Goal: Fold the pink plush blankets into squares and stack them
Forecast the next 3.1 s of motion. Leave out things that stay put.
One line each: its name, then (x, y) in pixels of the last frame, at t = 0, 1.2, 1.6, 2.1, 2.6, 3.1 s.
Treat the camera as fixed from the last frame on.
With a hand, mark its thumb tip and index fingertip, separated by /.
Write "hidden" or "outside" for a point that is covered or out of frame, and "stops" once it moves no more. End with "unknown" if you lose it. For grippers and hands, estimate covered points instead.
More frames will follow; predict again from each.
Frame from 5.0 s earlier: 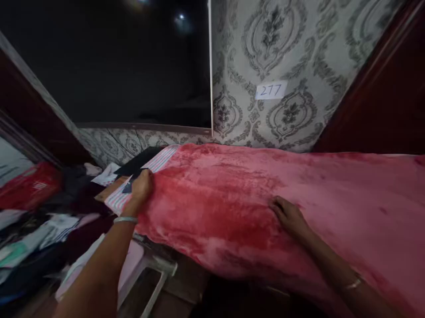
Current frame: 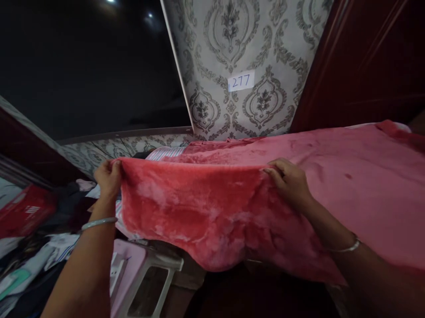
pink plush blanket: (292, 194) (269, 190) (259, 183) stops
right hand: (264, 169)/(264, 174) (273, 177)/(269, 175) (362, 192)/(355, 187) (350, 190)/(339, 185) (337, 189)/(329, 184) (331, 192)/(325, 188)

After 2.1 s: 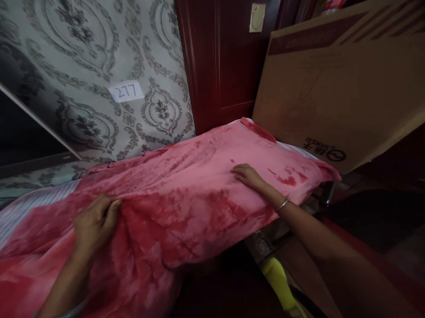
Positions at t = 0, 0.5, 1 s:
right hand: (235, 176)/(230, 174) (229, 178)/(225, 176) (227, 181)/(224, 180)

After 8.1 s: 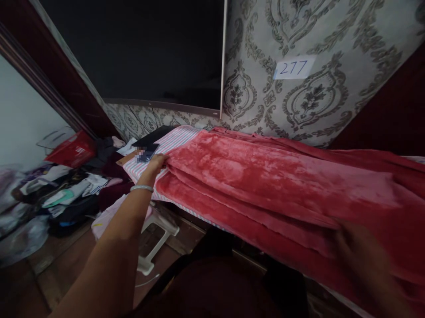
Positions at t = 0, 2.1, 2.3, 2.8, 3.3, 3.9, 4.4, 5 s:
pink plush blanket: (325, 194) (333, 209) (331, 208) (336, 206) (332, 207) (311, 196) (306, 191) (312, 189)
left hand: (173, 156)/(168, 158) (163, 168)/(161, 171) (163, 168)/(160, 171) (178, 160)/(176, 152) unknown
right hand: (336, 227)/(327, 222) (332, 258)/(313, 236) (331, 259)/(313, 239) (308, 236)/(299, 216) (243, 200)/(239, 184) (239, 181)/(239, 169) stops

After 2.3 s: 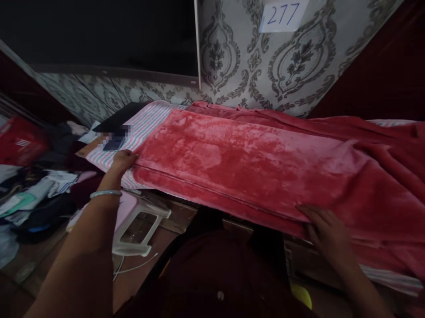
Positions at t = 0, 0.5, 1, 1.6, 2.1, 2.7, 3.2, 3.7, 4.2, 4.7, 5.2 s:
pink plush blanket: (312, 177) (317, 174) (311, 174) (293, 167) (288, 163) (293, 160) (300, 163) (300, 169) (293, 167) (292, 167) (287, 168)
left hand: (137, 156)/(134, 160) (153, 145)/(149, 135) unknown
right hand: (307, 218)/(293, 204) (291, 204)/(282, 187) (229, 179)/(224, 163) (225, 160)/(223, 148) (225, 160)/(223, 148) (224, 161)/(222, 148) (236, 146)/(235, 135) (261, 140)/(266, 132) (260, 139)/(264, 132) (238, 129)/(241, 120) (217, 128)/(221, 121)

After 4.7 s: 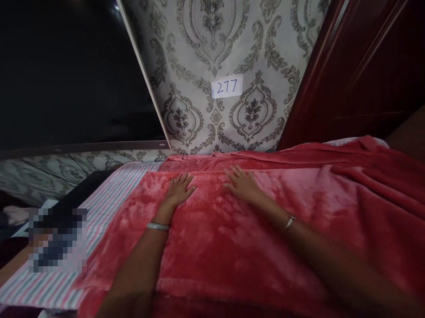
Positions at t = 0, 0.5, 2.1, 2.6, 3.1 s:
pink plush blanket: (299, 216) (294, 219) (327, 236) (296, 239) (295, 231)
left hand: (195, 187)/(192, 177) (194, 187)/(192, 176) (172, 234)/(169, 214) (112, 316)/(103, 302) (85, 295)/(83, 290)
right hand: (224, 183)/(225, 171) (201, 186)/(204, 175) (292, 233)/(285, 211) stops

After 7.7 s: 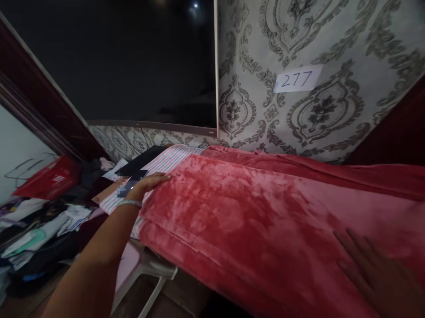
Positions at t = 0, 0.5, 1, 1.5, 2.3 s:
pink plush blanket: (339, 238) (409, 276) outside outside (403, 270)
left hand: (176, 177)/(173, 180) (193, 166)/(193, 165) (306, 251)/(317, 235) (299, 294)/(306, 251) (289, 287)/(319, 274)

